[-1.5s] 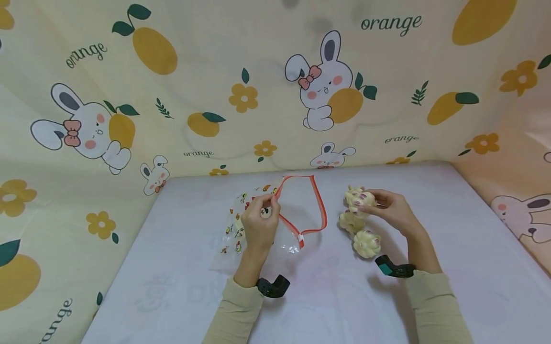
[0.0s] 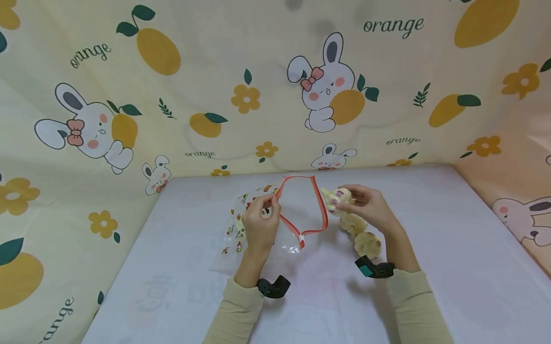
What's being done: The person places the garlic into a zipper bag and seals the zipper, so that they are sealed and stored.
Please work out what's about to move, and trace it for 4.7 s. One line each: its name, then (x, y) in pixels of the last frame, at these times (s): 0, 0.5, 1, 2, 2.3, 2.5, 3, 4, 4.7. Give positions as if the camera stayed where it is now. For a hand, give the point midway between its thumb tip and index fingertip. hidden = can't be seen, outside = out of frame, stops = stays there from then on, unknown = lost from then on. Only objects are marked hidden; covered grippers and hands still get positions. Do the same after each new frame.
garlic bulb: (339, 198) (334, 200) (328, 204) (315, 213) (312, 217) (293, 223) stops
right hand: (342, 197) (337, 199) (331, 202) (317, 211) (313, 214) (313, 214) (320, 214) (346, 220) (364, 227)

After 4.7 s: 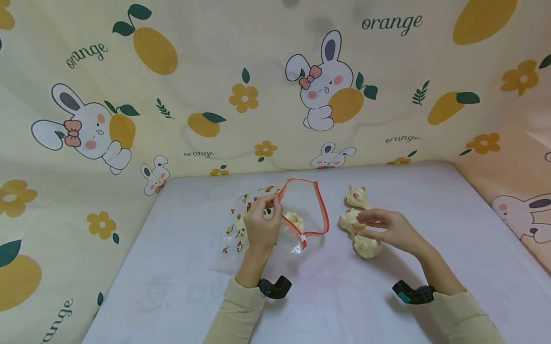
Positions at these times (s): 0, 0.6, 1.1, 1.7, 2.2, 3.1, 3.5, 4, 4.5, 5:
garlic bulb: (367, 246) (367, 246) (366, 244) (366, 243) (365, 241) (350, 223) (338, 212) (328, 204) (315, 204) (310, 210)
right hand: (363, 226) (373, 234) (374, 240) (374, 244) (375, 241) (362, 226) (349, 214) (337, 206) (325, 206) (319, 211)

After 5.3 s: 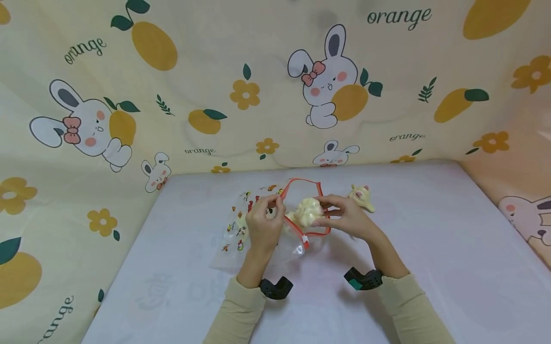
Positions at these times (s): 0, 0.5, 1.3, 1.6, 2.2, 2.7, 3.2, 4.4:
garlic bulb: (309, 212) (301, 216) (286, 239) stops
right hand: (319, 213) (312, 217) (313, 215) (322, 211) (343, 205) (354, 204) (360, 207) (360, 216)

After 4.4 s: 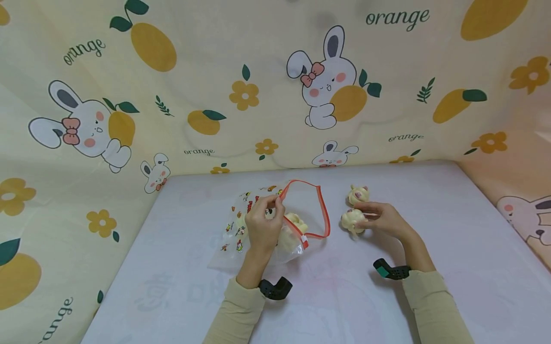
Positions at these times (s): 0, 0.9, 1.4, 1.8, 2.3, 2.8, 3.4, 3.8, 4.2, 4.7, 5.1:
garlic bulb: (353, 222) (354, 220) (353, 217) (352, 214) (350, 208) (347, 206) (339, 211) (336, 214) (327, 216) (321, 211) (317, 209)
right hand: (360, 216) (361, 215) (361, 213) (359, 211) (357, 205) (356, 204) (347, 209) (346, 211) (337, 213) (329, 209) (326, 208)

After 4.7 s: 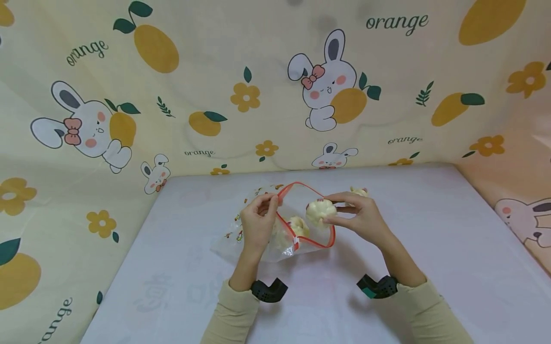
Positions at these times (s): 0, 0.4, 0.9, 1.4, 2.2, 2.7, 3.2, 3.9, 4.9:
garlic bulb: (321, 212) (318, 210) (312, 211) (295, 213) hidden hidden hidden hidden hidden
right hand: (330, 210) (326, 209) (320, 211) (315, 211) (330, 205) (341, 197) (349, 190) (362, 189) (368, 190)

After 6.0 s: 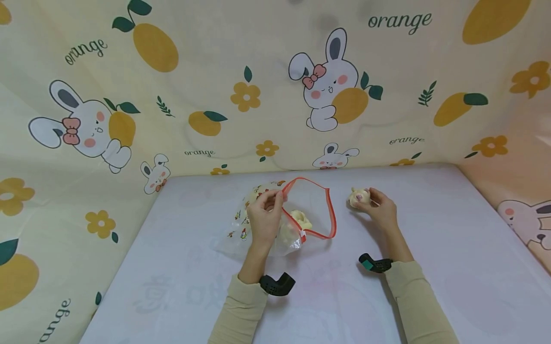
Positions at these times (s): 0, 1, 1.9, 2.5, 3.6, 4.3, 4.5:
garlic bulb: (360, 198) (360, 198) (358, 192) (357, 189) (354, 183) stops
right hand: (368, 196) (368, 196) (366, 189) (364, 185) (360, 180) stops

